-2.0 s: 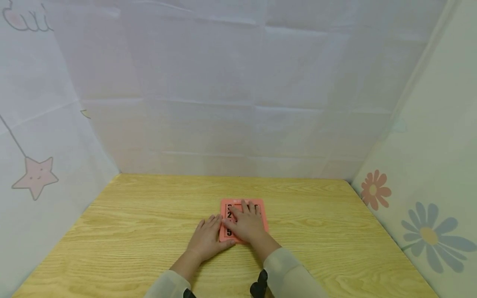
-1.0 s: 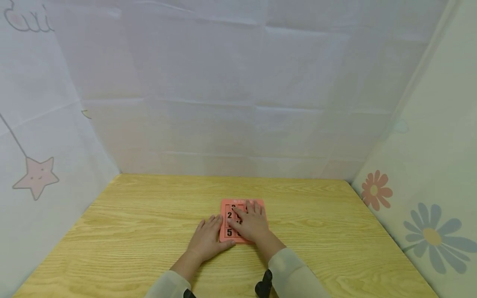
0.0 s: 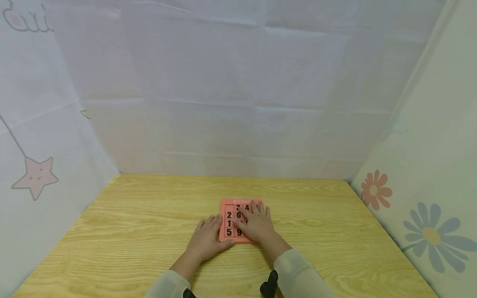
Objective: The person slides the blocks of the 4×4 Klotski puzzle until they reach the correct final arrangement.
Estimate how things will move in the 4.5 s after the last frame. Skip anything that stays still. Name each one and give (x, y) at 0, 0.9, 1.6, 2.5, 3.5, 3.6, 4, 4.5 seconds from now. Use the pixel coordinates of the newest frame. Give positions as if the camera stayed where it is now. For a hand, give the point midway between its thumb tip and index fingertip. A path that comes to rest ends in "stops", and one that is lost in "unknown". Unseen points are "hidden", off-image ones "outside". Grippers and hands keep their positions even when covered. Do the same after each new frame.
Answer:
right hand: (230, 213) (223, 222) (222, 221) (222, 216) (223, 216) (223, 218) (222, 225) (221, 231)

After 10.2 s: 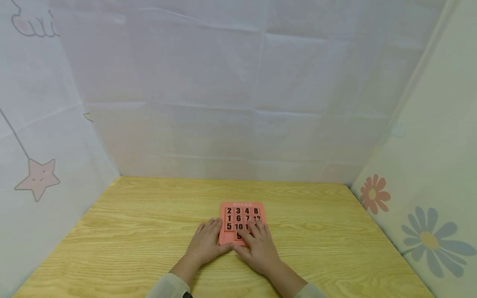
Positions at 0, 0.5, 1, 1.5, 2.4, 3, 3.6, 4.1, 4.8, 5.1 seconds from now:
pink number 9 tile: (239, 236) (239, 236) (236, 236) (230, 236) stops
pink number 13 tile: hidden (249, 235) (249, 235) (249, 235) (249, 235) (249, 235) (245, 236) (240, 236) stops
right hand: (229, 238) (233, 241) (231, 242) (225, 242) (235, 241) (242, 241) (237, 242) (232, 243) (233, 241) (241, 241)

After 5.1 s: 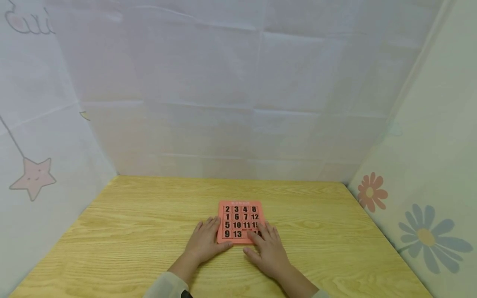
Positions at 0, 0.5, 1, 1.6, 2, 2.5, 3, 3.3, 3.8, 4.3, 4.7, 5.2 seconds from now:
pink number 14 tile: (257, 233) (257, 234) (256, 234) (250, 234) stops
right hand: (239, 240) (247, 239) (245, 240) (237, 239) (235, 239) (241, 234) (245, 229) (246, 229) (246, 229) (247, 229) (247, 232) (247, 236)

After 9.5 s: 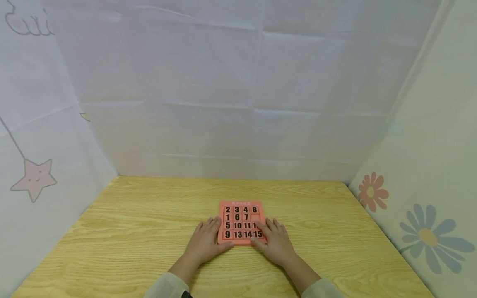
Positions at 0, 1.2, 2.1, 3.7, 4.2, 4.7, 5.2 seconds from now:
right hand: (247, 229) (247, 214) (246, 215) unknown

